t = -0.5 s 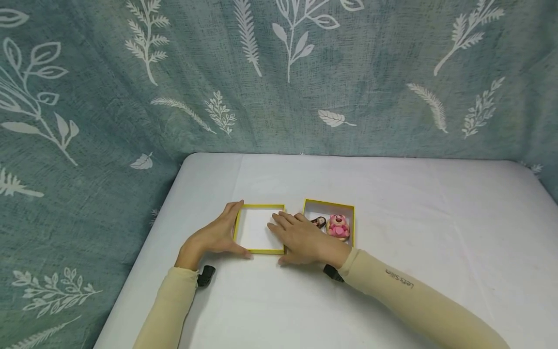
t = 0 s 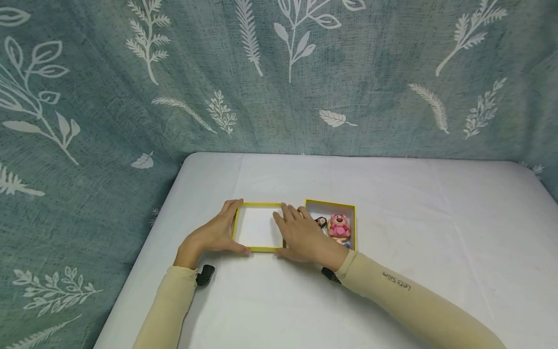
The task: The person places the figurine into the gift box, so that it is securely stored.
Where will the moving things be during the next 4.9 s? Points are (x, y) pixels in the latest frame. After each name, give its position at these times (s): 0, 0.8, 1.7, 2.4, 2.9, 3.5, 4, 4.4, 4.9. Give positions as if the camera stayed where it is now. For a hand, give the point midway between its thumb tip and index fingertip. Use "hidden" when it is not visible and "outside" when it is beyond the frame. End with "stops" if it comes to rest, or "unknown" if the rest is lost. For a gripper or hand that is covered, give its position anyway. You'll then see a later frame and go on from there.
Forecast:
yellow gift box lid: (260, 227) (265, 212) (319, 207) (326, 208) (327, 199) (329, 194) (337, 189) (340, 185) (335, 189)
left hand: (256, 223) (259, 209) (310, 203) (315, 204) (313, 201) (316, 199) stops
right hand: (281, 232) (292, 215) (348, 201) (355, 204) (358, 197) (360, 195) (368, 190) (366, 193) (364, 198)

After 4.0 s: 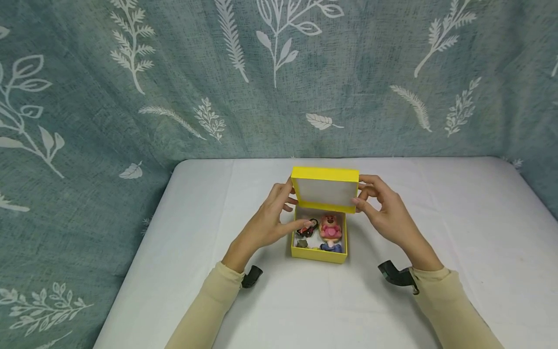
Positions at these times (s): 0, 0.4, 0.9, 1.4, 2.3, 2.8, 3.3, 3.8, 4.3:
yellow gift box lid: (324, 190) (328, 186) (323, 190) (325, 194) (328, 202) (325, 211) (324, 216) (324, 219) (323, 222)
left hand: (310, 198) (308, 198) (306, 198) (309, 204) (309, 208) (307, 209) (307, 211) (309, 214) (309, 219)
right hand: (355, 190) (353, 193) (351, 198) (351, 197) (356, 185) (351, 193) (346, 200) (343, 216) (341, 221)

